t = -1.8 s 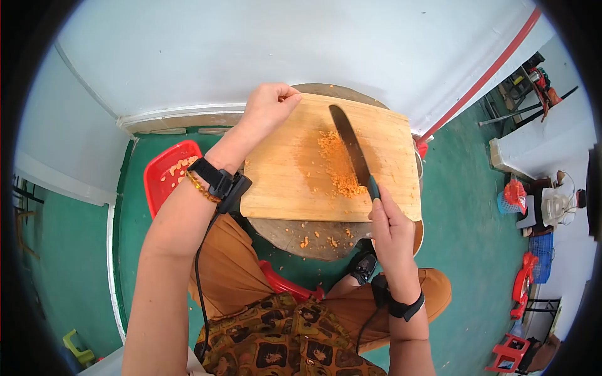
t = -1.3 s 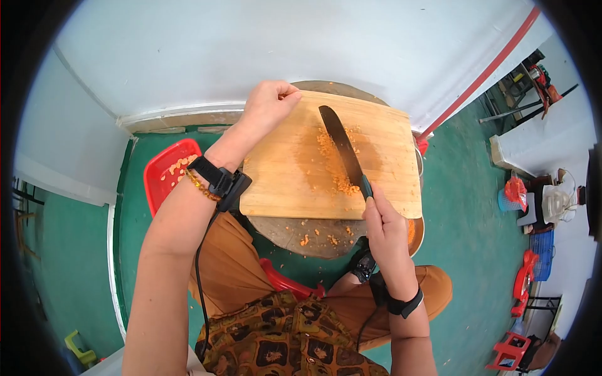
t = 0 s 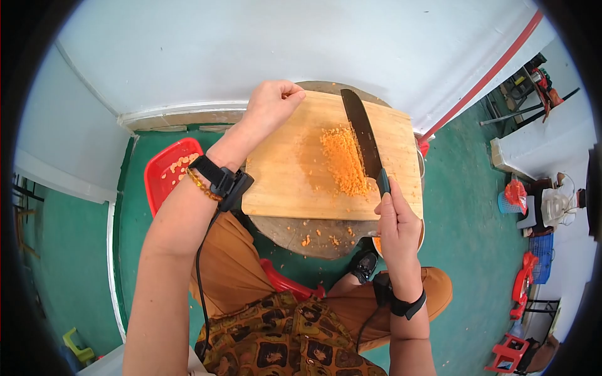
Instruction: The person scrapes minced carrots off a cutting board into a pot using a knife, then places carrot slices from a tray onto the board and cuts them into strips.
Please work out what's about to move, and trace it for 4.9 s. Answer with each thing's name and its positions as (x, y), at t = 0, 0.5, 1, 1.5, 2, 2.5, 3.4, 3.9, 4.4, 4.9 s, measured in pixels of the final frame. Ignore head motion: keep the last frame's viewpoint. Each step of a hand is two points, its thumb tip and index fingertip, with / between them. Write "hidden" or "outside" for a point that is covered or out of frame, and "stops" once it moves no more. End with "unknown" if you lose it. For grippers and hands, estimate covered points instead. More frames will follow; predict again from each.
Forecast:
black kitchen knife with teal handle: (371, 156) (371, 158) (372, 160) (385, 161) (397, 171) (404, 188) (396, 156) (423, 153) (375, 178) (360, 180)
pile of minced carrot: (344, 161) (344, 161) (344, 161) (344, 161) (354, 162) (372, 194) (408, 250) (408, 250) (408, 250) (353, 188)
left hand: (302, 93)/(297, 96) (303, 93)/(298, 95) (303, 92)/(298, 95) (341, 125)/(343, 105) (383, 209)/(392, 165) (378, 161)/(361, 128) (331, 119)/(382, 133) (343, 141)/(351, 145) (323, 135)/(327, 131) (321, 125)/(323, 111)
right hand: (385, 199)/(388, 180) (386, 197)/(389, 179) (388, 197)/(389, 179) (403, 192)/(399, 176) (421, 205)/(408, 190) (428, 220)/(415, 206) (412, 188)/(400, 198) (426, 180)/(426, 165) (393, 210)/(394, 192) (386, 214)/(383, 197)

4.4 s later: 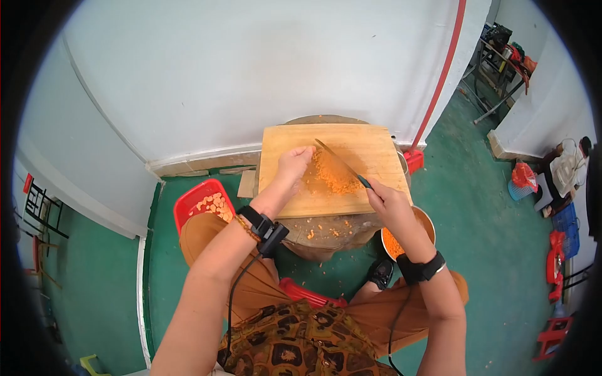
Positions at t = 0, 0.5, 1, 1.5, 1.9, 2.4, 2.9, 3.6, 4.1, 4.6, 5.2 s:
black kitchen knife with teal handle: (351, 170) (342, 176) (348, 168) (349, 165) (349, 174) (347, 174) (343, 174) (339, 181) (343, 179) (345, 177) (347, 174)
pile of minced carrot: (334, 174) (326, 172) (331, 168) (330, 165) (331, 169) (327, 170) (320, 167) (325, 160) (326, 154) stops
left hand: (311, 150)/(315, 149) (306, 143)/(307, 133) (306, 133)/(308, 129) (315, 121)/(314, 111) (323, 128)/(326, 122) (317, 139)/(320, 133) (308, 133)/(310, 125) (299, 121)/(299, 113) (294, 117)/(295, 109) (301, 120)/(302, 113) (303, 121)/(304, 114)
right hand: (370, 192)/(370, 179) (367, 198)/(364, 186) (370, 192)/(369, 182) (370, 190)/(369, 180) (371, 194)/(370, 184) (370, 196)/(368, 187) (368, 197)/(366, 185) (365, 202)/(363, 192) (368, 199)/(365, 189) (370, 196)/(369, 187) (372, 194)/(370, 186)

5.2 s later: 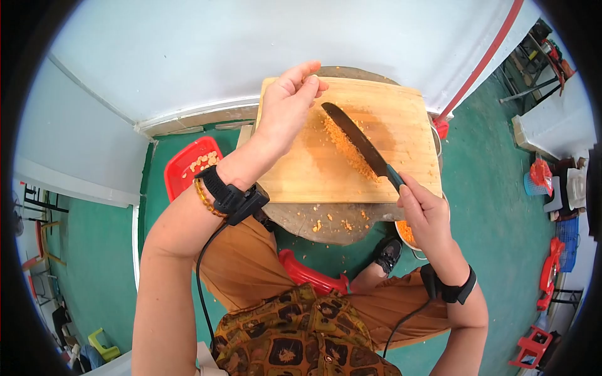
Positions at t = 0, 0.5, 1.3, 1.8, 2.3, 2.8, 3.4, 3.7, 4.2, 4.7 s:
black kitchen knife with teal handle: (373, 156) (376, 153) (382, 147) (389, 141) (388, 143) (383, 146) (386, 144) (388, 145) (391, 145) (381, 145)
right hand: (404, 190)/(401, 175) (406, 187)/(403, 173) (411, 182)/(409, 169) (415, 181)/(412, 167) (415, 180)/(412, 168) (411, 178)/(409, 166) (414, 174)/(410, 163) (417, 176)/(412, 164) (419, 178)/(414, 166) (409, 185)/(405, 171)

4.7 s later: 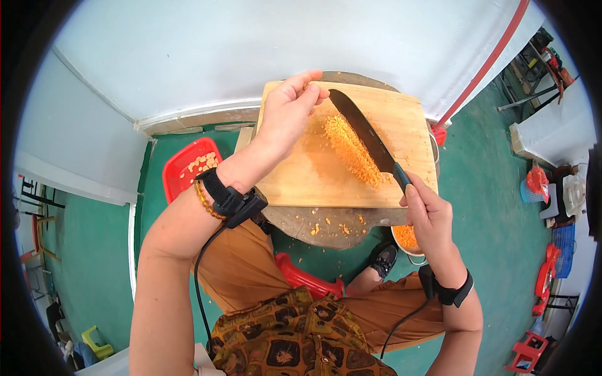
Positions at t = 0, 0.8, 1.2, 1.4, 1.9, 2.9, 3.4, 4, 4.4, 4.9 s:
black kitchen knife with teal handle: (380, 151) (373, 156) (418, 178) (424, 191) (368, 176) (390, 163) (379, 146) (440, 153) (434, 179) (417, 151)
pile of minced carrot: (353, 150) (353, 152) (355, 149) (355, 149) (342, 150) (337, 149) (331, 150) stops
left hand: (317, 85)/(319, 74) (317, 84)/(318, 73) (332, 97)/(325, 91) (339, 108)/(329, 98) (353, 124)/(335, 106) (343, 91)/(347, 91) (315, 77)/(365, 95) (344, 108)/(353, 123) (345, 120)/(349, 111) (337, 109)/(340, 101)
right hand: (406, 191)/(403, 177) (403, 192)/(398, 176) (435, 211)/(423, 200) (436, 228)/(422, 227) (383, 210)/(376, 198) (415, 208)/(398, 204) (402, 190)/(386, 189) (450, 191)/(446, 179) (433, 208)/(437, 199) (420, 186)/(423, 177)

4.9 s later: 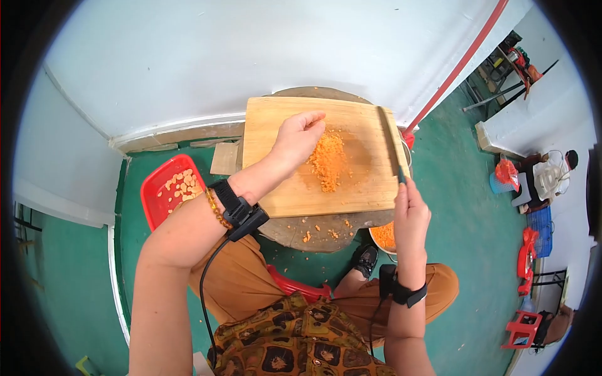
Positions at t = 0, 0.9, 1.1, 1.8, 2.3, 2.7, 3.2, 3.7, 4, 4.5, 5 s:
black kitchen knife with teal handle: (395, 158) (354, 149) (348, 167) (364, 200) (322, 198) (334, 197) (441, 221) (452, 229) (456, 228) stops
pile of minced carrot: (327, 160) (327, 160) (322, 163) (332, 173) (314, 170) (320, 168) (436, 196) (406, 224) stops
left hand: (322, 124)/(323, 116) (294, 99)/(294, 94) (292, 95)/(293, 95) (331, 135)/(321, 136) (332, 145)/(319, 132) (341, 144)/(332, 131) (455, 182)/(453, 169) (440, 198)/(438, 195) (438, 192)/(436, 189) (462, 217)/(458, 204) (451, 202)/(449, 200)
right hand: (400, 189)/(402, 180) (373, 178)/(374, 165) (378, 199)/(377, 183) (373, 231)/(369, 217) (329, 223)/(319, 213) (343, 222)/(331, 213) (442, 244)/(435, 230) (450, 249)/(447, 241) (455, 250)/(452, 242) (455, 251)/(451, 243) (454, 254)/(451, 247)

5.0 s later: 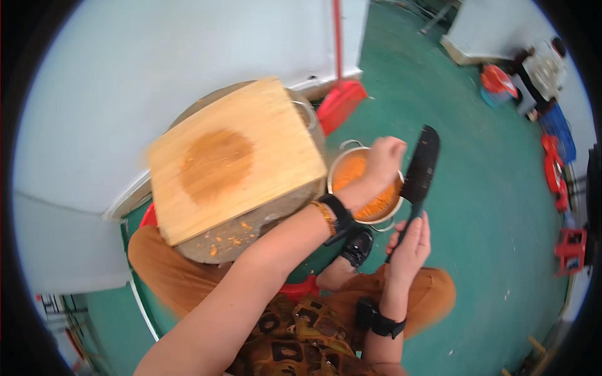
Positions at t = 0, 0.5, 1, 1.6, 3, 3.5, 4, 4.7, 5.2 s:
black kitchen knife with teal handle: (417, 187) (360, 169) (273, 169) (271, 178) (355, 192) (400, 195) (333, 175) (232, 152) (233, 149)
left hand: (401, 145)/(400, 143) (349, 65)/(329, 49) (191, 159)/(177, 152) (187, 163)/(184, 153) (371, 141)/(350, 110) (375, 182)/(376, 179) (252, 82)/(265, 74) (149, 242)/(147, 242) (197, 267)/(178, 257)
right hand: (418, 221)/(418, 208) (370, 215)/(374, 192) (298, 204)/(293, 186) (291, 209)/(289, 193) (362, 232)/(354, 215) (402, 230)/(398, 214) (339, 222)/(345, 199) (250, 198)/(256, 176) (242, 196)/(258, 172)

